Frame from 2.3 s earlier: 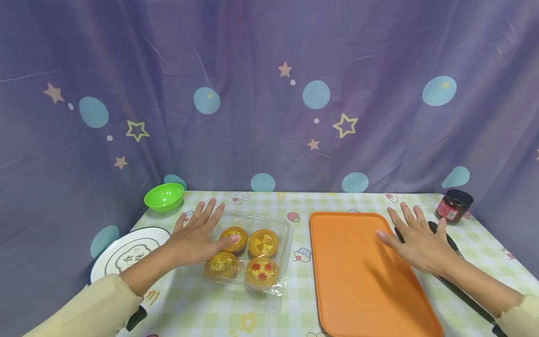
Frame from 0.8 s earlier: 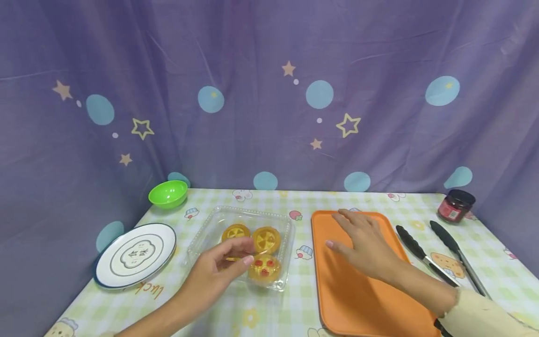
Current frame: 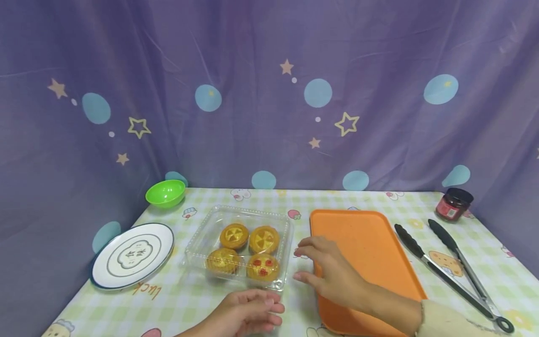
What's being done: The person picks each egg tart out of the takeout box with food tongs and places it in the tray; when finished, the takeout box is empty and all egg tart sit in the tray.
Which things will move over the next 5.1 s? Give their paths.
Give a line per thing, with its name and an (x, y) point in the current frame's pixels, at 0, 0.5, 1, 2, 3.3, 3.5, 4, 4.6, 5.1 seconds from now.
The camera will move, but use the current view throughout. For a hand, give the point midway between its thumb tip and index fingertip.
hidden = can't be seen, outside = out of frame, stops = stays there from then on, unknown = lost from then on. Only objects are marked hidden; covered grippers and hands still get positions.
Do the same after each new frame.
clear plastic box lid: (241, 243) (241, 242) (240, 241) (241, 242) (241, 242) (241, 242) (237, 227) (238, 211) (239, 200)
left hand: (271, 298) (272, 294) (273, 290) stops
right hand: (287, 268) (274, 290) (274, 289) (272, 286) (280, 283) (279, 282) (265, 263) (270, 229) (272, 212)

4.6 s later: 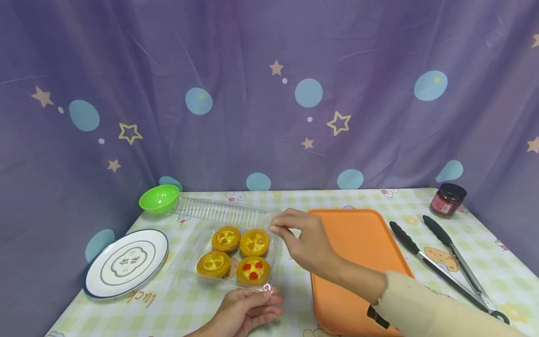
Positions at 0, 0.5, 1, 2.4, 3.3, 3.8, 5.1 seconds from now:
clear plastic box lid: (230, 214) (230, 204) (235, 192) (249, 183) (254, 197) stops
left hand: (270, 291) (270, 291) (270, 291) (270, 292) (271, 292) (271, 292) (259, 286)
right hand: (263, 232) (264, 214) (271, 190) (282, 159) (284, 196) (284, 204) (320, 192)

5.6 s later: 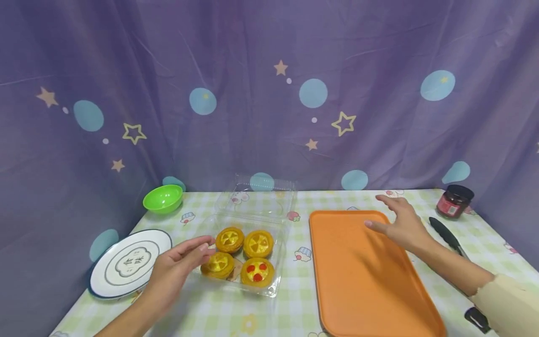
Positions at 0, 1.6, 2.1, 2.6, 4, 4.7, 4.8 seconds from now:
black-tipped metal food tongs: (452, 245) hidden hidden hidden (381, 217) (352, 215) (345, 215)
left hand: (203, 241) (183, 256) stops

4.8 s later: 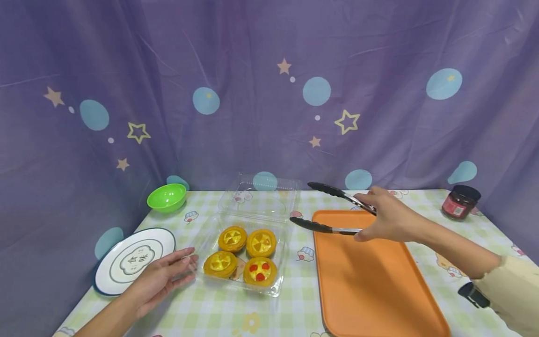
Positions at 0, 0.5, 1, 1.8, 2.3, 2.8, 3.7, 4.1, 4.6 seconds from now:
black-tipped metal food tongs: (349, 215) (328, 218) (314, 218) (301, 226) (296, 231) (292, 236) (289, 240) stops
right hand: (347, 217) (326, 217) (312, 218) (297, 230) (293, 235) (290, 242) (294, 251) (288, 250) (286, 248)

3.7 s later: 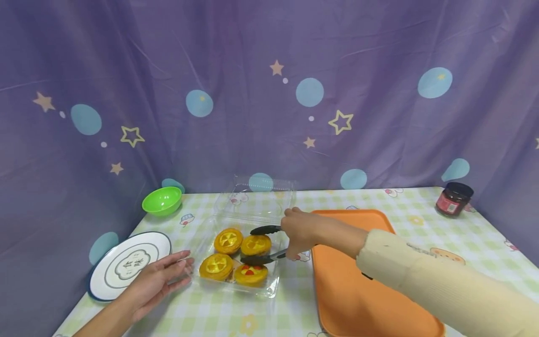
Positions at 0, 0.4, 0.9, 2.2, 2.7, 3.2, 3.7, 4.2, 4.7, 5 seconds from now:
black-tipped metal food tongs: (285, 241) (281, 242) (281, 241) (290, 233) (315, 221) (348, 217) (365, 224) (372, 232) (368, 240) (365, 244)
egg tart with yellow fruit pieces: (256, 246) (256, 245) (255, 243) (260, 231) (284, 215) (315, 207) (333, 216) (343, 223) (340, 230) (336, 234)
right hand: (289, 251) (284, 251) (281, 249) (290, 232) (319, 227) (348, 222) (365, 226) (371, 238) (371, 250) (367, 250)

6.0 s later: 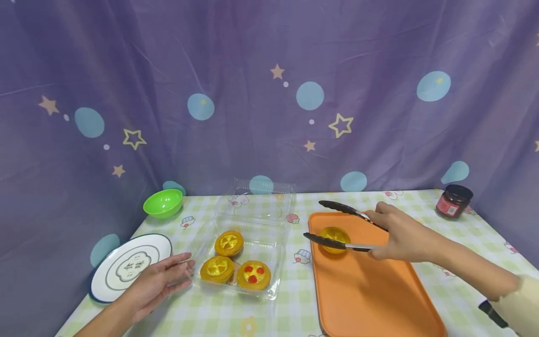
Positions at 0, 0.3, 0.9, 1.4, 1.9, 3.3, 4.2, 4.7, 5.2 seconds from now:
black-tipped metal food tongs: (356, 231) (345, 227) (321, 227) (310, 233) (299, 243) (285, 258) (287, 264) (289, 252) (294, 244)
egg tart with red berries: (253, 275) (253, 275) (253, 275) (253, 275) (253, 275) (247, 273) (245, 273) (247, 260) (252, 247)
right hand: (359, 234) (347, 228) (324, 227) (312, 233) (300, 245) (290, 264) (285, 267) (289, 255) (295, 243)

